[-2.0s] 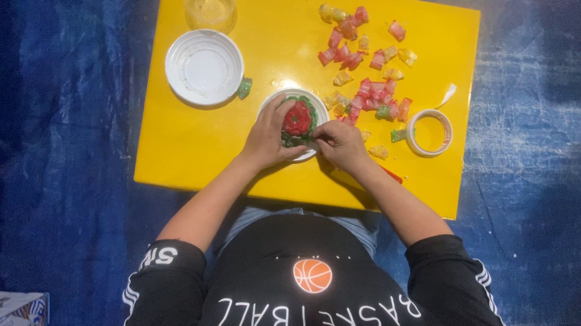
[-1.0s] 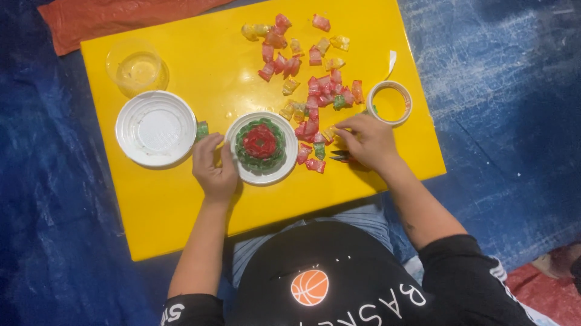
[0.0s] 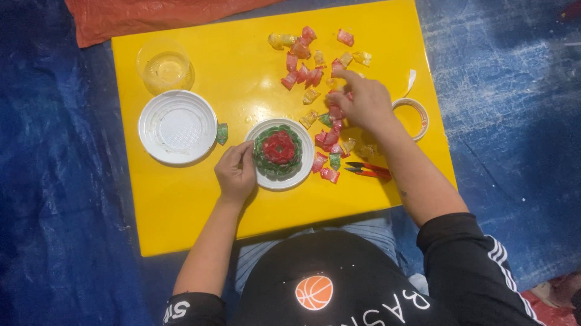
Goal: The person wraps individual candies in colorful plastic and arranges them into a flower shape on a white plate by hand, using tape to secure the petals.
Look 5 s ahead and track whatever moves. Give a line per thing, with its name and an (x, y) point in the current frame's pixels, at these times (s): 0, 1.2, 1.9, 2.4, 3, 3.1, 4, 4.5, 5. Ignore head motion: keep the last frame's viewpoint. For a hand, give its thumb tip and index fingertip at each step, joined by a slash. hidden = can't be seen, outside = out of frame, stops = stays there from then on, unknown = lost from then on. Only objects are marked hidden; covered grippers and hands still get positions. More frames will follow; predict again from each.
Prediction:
white plate with red and green candy flower: (279, 154) (279, 154) (279, 154) (279, 154) (279, 154) (279, 154) (265, 136) (261, 135) (265, 140)
green wrapped candy: (325, 120) (312, 161) (305, 173) (303, 174) (308, 158) (303, 146) (289, 148) stops
left hand: (249, 146)/(256, 143) (313, 180)/(299, 165) (306, 176)/(302, 169) (304, 173)/(296, 168) (290, 180)/(279, 168) (284, 171)/(257, 144) (288, 168)/(261, 124) (290, 167)/(262, 124) (290, 162)/(261, 122)
right hand: (332, 96)/(334, 74) (314, 158)/(314, 150) (312, 169)/(308, 172) (319, 165)/(315, 157) (304, 165)/(307, 153) (300, 154)/(300, 141) (296, 150)/(288, 144) stops

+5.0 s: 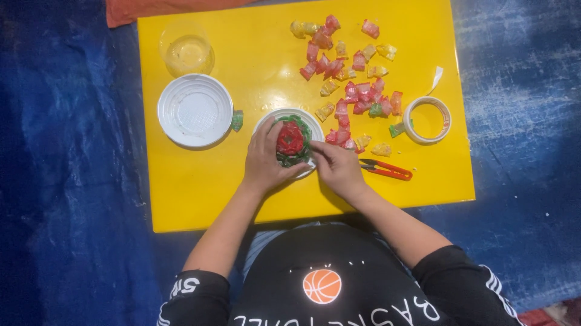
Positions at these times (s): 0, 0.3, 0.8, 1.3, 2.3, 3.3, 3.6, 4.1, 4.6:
white plate with red and green candy flower: (290, 143) (287, 143) (285, 136) (293, 127) (293, 125) (311, 138) (306, 137) (309, 143) (320, 143)
left hand: (310, 162)/(285, 120) (308, 167)/(270, 110) (285, 135)/(278, 110) (282, 118)/(289, 109) (283, 115)/(283, 100) (279, 123)/(269, 110) (296, 142)/(276, 118) (293, 143)/(283, 119) (312, 130)/(312, 120)
right hand: (317, 155)/(307, 145) (329, 144)/(326, 130) (285, 128)/(278, 107) (288, 118)/(285, 102) (287, 122)/(289, 96) (303, 127)/(294, 100) (296, 121)/(284, 104) (310, 126)/(298, 109) (312, 123)/(293, 125)

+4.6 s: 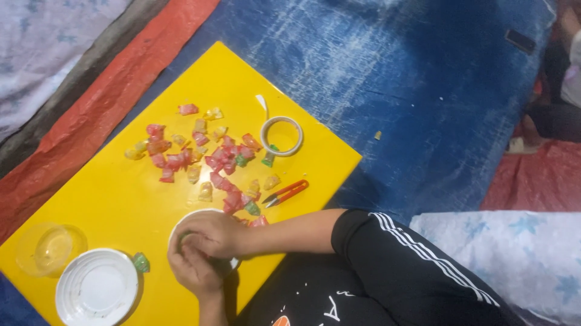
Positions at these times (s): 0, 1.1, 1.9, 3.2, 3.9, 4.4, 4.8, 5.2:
white plate with red and green candy flower: (205, 243) (198, 256) (193, 242) (180, 225) stops
red wrapped candy: hidden hidden (226, 202) (227, 205) (224, 248) (211, 243) (205, 241) (204, 246)
left hand: (185, 244)/(187, 228) (164, 275)/(148, 260) (225, 263)/(171, 260) (216, 239)/(157, 234) (228, 246)/(219, 238) (201, 261)/(191, 259) (202, 248)/(201, 249) (202, 249)/(200, 251)
right hand: (182, 237)/(174, 246) (205, 212)/(194, 200) (227, 203)/(220, 192) (236, 205)/(233, 198) (230, 255)/(219, 247) (212, 251)/(208, 242) (214, 242)/(206, 242) (208, 247)/(204, 249)

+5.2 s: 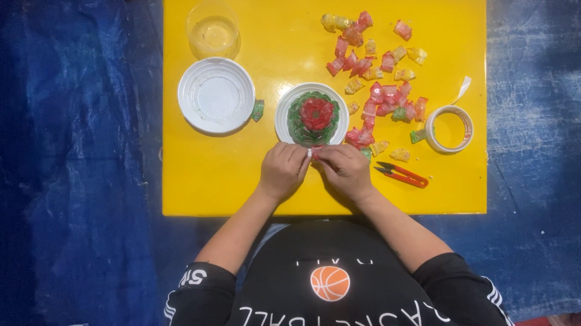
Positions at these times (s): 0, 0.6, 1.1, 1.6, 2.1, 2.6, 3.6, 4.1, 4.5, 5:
red wrapped candy: (346, 166) (346, 166) (346, 166) (346, 166) (346, 166) (340, 166) (323, 153) (325, 153) (321, 154) (334, 152)
left hand: (312, 154)/(308, 154) (313, 156)/(309, 152) (313, 156)/(309, 153) (314, 155)/(309, 153) (317, 156)/(310, 154) (316, 157)/(310, 151) (313, 158)/(310, 154) (313, 158)/(310, 154) (317, 162)/(311, 154) (311, 148)/(295, 109)
right hand: (317, 158)/(314, 157) (313, 158)/(314, 155) (335, 155)/(335, 146) (359, 149)/(360, 138) (369, 142)/(374, 130) (338, 170)/(340, 162) (329, 159)/(325, 158) (330, 156)/(325, 157) (325, 159)/(321, 156) (332, 142)/(331, 138)

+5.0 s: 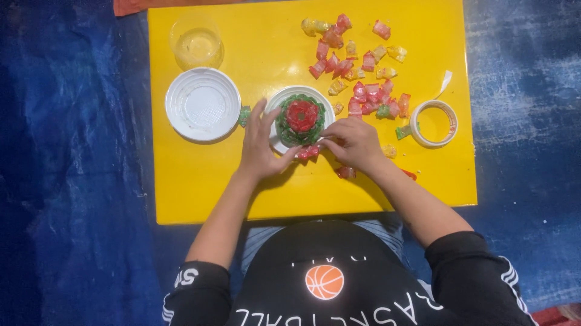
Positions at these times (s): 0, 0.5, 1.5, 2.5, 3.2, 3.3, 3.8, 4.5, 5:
white plate with red and green candy flower: (300, 121) (299, 120) (309, 119) (315, 122) (304, 118) stops
red wrapped candy: (302, 155) (310, 152) (325, 151) (299, 147) stops
red wrapped candy: (318, 68) (318, 68) (318, 68) (318, 68) (318, 68) (318, 68) (318, 68) (353, 48) (368, 96)
pinkish-red wrapped candy: hidden hidden hidden (394, 96) (405, 108) (404, 106) hidden hidden hidden
left hand: (300, 147)/(281, 110) (311, 147)/(303, 100) (320, 147)/(298, 86) (299, 102)/(288, 85) (310, 128)/(306, 120) (318, 142)/(315, 134) (259, 81)/(261, 82) (271, 85)/(270, 81) (283, 88)/(281, 84)
right hand: (322, 140)/(321, 136) (317, 137)/(320, 136) (368, 119)/(365, 113) (388, 102)/(387, 93) (395, 113)/(405, 100) (396, 113)/(405, 103) (347, 73)/(345, 68) (361, 38)/(353, 34) (376, 93)/(370, 85)

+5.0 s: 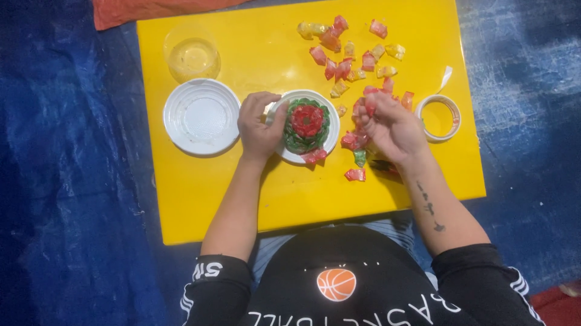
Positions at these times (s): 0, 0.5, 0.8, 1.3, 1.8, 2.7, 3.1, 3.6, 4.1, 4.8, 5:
white plate with red and green candy flower: (304, 127) (300, 126) (301, 127) (300, 126) (302, 128) (291, 130) (292, 130) (291, 130) (283, 131) stops
red wrapped candy: (370, 105) (325, 144) (324, 143) (323, 143) (328, 147) (315, 149) (315, 149) (312, 154) (296, 160) stops
left hand: (286, 103)/(283, 99) (300, 116)/(294, 101) (304, 119)/(298, 105) (304, 118)/(299, 104) (272, 105)/(271, 92) (287, 169)/(285, 165) (289, 168)/(286, 164) (277, 166)/(277, 161) (265, 161)/(266, 153) (251, 161)/(258, 153) (253, 159)/(260, 151)
right hand: (377, 100)/(370, 93) (335, 151)/(326, 147) (329, 151)/(323, 148) (327, 153)/(321, 149) (354, 150)/(351, 140) (318, 152)/(317, 147) (318, 156)/(317, 150) (327, 155)/(324, 152) (349, 127)/(344, 121) (359, 165)/(364, 147) (366, 180)/(378, 158)

